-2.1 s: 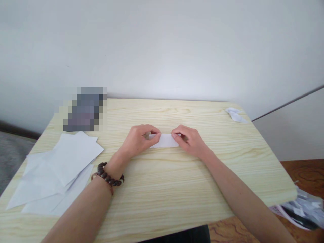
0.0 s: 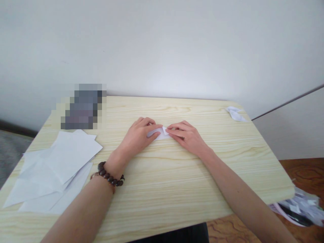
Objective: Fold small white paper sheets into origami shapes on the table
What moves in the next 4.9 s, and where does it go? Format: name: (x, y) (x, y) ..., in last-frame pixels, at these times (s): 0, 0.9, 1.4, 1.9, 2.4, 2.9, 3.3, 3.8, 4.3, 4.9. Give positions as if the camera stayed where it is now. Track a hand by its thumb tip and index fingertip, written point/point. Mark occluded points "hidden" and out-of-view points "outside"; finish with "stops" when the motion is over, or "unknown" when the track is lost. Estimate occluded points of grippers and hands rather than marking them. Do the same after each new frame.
small folded white paper: (162, 133) (162, 133) (162, 133) (162, 133) (162, 132) (162, 133) (162, 133) (160, 139) (159, 139) (158, 146)
left hand: (158, 132)/(162, 127) (159, 132)/(163, 128) (159, 133)/(163, 128) (161, 132)/(162, 128) (163, 132)/(163, 126) (162, 133)/(163, 126) (162, 133)/(162, 126) (161, 133)/(159, 132) (163, 133)/(164, 135) (161, 136)/(164, 141)
right hand: (171, 135)/(165, 133) (171, 136)/(163, 134) (171, 136)/(164, 134) (170, 136)/(164, 134) (171, 136)/(164, 134) (174, 134)/(167, 133) (181, 130)/(174, 132) (168, 134)/(167, 135) (170, 136)/(169, 138) (169, 139)/(168, 141)

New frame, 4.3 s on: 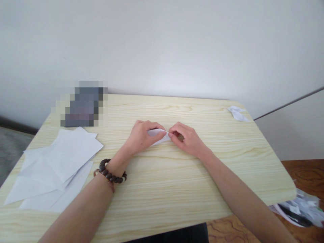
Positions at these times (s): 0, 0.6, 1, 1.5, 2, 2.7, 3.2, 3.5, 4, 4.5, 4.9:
small folded white paper: (160, 138) (159, 146) (160, 147) (159, 144) (159, 143) (159, 144) (159, 144) (160, 144) (163, 146) (164, 134) (162, 127)
left hand: (164, 132)/(165, 134) (163, 135)/(166, 140) (160, 136)/(162, 141) (157, 133)/(159, 137) (161, 135)/(163, 138) (159, 134)/(158, 141) (160, 135)/(160, 140) (161, 134)/(159, 141) (163, 135)/(165, 134) (160, 128)/(160, 128) (154, 121)/(155, 119)
right hand: (172, 135)/(170, 137) (170, 138)/(170, 141) (171, 139)/(171, 142) (178, 138)/(178, 141) (176, 140)/(176, 142) (177, 138)/(176, 140) (175, 138)/(176, 142) (175, 137)/(176, 141) (174, 134)/(175, 134) (178, 131)/(177, 124) (171, 141)/(169, 130)

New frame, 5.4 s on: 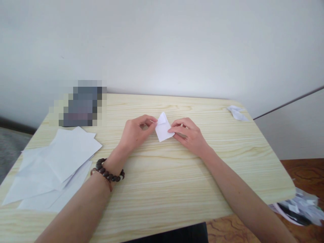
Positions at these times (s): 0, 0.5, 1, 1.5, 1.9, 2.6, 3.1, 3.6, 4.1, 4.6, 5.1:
left hand: (156, 124)/(157, 123) (158, 133)/(164, 129) (161, 136)/(167, 133) (161, 137)/(167, 134) (162, 138)/(168, 136) (165, 138)/(165, 138) (165, 139)/(171, 135) (165, 139)/(171, 137) stops
right hand: (174, 133)/(169, 134) (175, 134)/(172, 133) (172, 128)/(176, 129) (176, 128)/(176, 129) (174, 128)/(177, 130) (174, 127)/(178, 131) (174, 127)/(178, 130) (173, 128)/(178, 130) (174, 128)/(177, 128) (179, 130)/(178, 124) (174, 132)/(177, 125)

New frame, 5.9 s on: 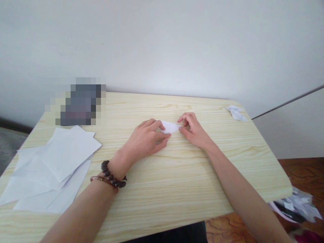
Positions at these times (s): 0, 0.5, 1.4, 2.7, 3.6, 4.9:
small folded white paper: (169, 127) (167, 129) (167, 129) (164, 130) stops
left hand: (166, 139)/(171, 137) (165, 132)/(164, 127) (166, 134)/(164, 123) (166, 134)/(164, 126) (159, 128)/(161, 129) (156, 129)/(154, 135)
right hand: (180, 128)/(178, 123) (172, 132)/(172, 123) (172, 131)/(171, 125) (172, 131)/(168, 129) (173, 131)/(168, 130) (175, 132)/(169, 133)

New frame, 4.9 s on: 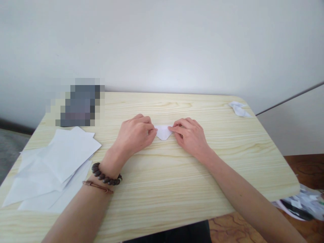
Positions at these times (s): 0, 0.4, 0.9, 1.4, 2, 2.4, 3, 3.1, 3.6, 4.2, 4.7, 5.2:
small folded white paper: (164, 132) (164, 132) (164, 132) (166, 134) (166, 134) (167, 131) (165, 132) (166, 133) (166, 136) (165, 132) (167, 137) (169, 135)
left hand: (155, 128)/(154, 134) (153, 127)/(153, 130) (159, 132)/(157, 127) (161, 135)/(158, 130) (160, 132)/(161, 129) (160, 129)/(161, 126) (160, 131)/(161, 130) (161, 133)/(161, 132) (159, 131)/(163, 133) (161, 131)/(161, 128) (167, 135)/(167, 137) (160, 132)/(163, 131)
right hand: (175, 131)/(169, 132) (174, 132)/(168, 132) (173, 131)/(168, 130) (172, 130)/(171, 131) (172, 129)/(172, 131) (176, 127)/(173, 127) (173, 131)/(171, 132) (173, 132)/(171, 133) (175, 133)/(171, 134) (173, 133)/(171, 126) (170, 137)/(169, 138) (174, 133)/(173, 135)

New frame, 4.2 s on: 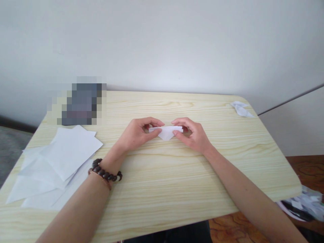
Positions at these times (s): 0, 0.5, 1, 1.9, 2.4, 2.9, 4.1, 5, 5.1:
left hand: (162, 130)/(162, 127) (168, 134)/(168, 136) (161, 131)/(164, 131) (164, 134)/(162, 138) (163, 130)/(163, 133) (160, 130)/(163, 131) (160, 129)/(160, 127) stops
right hand: (174, 133)/(172, 126) (171, 136)/(170, 137) (175, 132)/(174, 135) (175, 136)/(170, 138) (177, 139)/(169, 130) (176, 130)/(172, 132) (174, 129)/(169, 125) (175, 127)/(169, 126) (176, 128)/(168, 131)

